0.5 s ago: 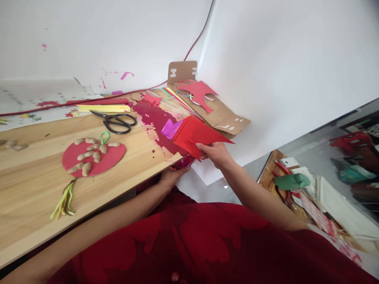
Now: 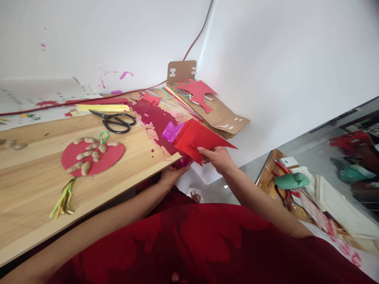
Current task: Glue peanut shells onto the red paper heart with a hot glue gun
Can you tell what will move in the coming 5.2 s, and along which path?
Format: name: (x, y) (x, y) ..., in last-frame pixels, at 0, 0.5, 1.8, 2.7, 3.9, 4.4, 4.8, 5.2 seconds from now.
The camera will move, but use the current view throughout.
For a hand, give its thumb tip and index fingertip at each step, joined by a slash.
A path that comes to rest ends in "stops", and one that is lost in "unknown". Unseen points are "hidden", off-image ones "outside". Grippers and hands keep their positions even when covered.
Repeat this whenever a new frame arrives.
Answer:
red and magenta foil sheet: (195, 139) (198, 130) (181, 127) (183, 129) (187, 130) (187, 138) (189, 141) (192, 145)
right hand: (196, 148)/(201, 155) (198, 140)/(203, 148) (185, 135)/(193, 141) (188, 138)/(194, 143) (192, 138)/(197, 142) (192, 147)/(197, 148) (195, 149)/(201, 152) (199, 153)/(203, 155)

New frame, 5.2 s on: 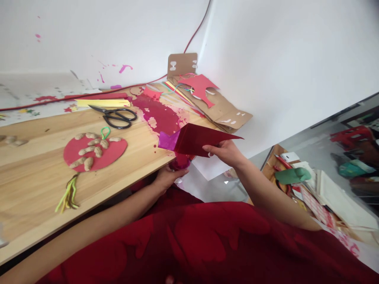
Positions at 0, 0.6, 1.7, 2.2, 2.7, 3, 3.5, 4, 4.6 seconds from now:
red and magenta foil sheet: (195, 140) (197, 142) (194, 120) (185, 114) (195, 115) (192, 115) (190, 120) stops
right hand: (202, 148)/(206, 150) (203, 150)/(209, 153) (199, 132)/(202, 135) (188, 125)/(197, 131) (196, 126)/(199, 128) (195, 123)/(200, 128) (186, 157)/(186, 157) (182, 158)/(186, 157) (187, 161)/(189, 161)

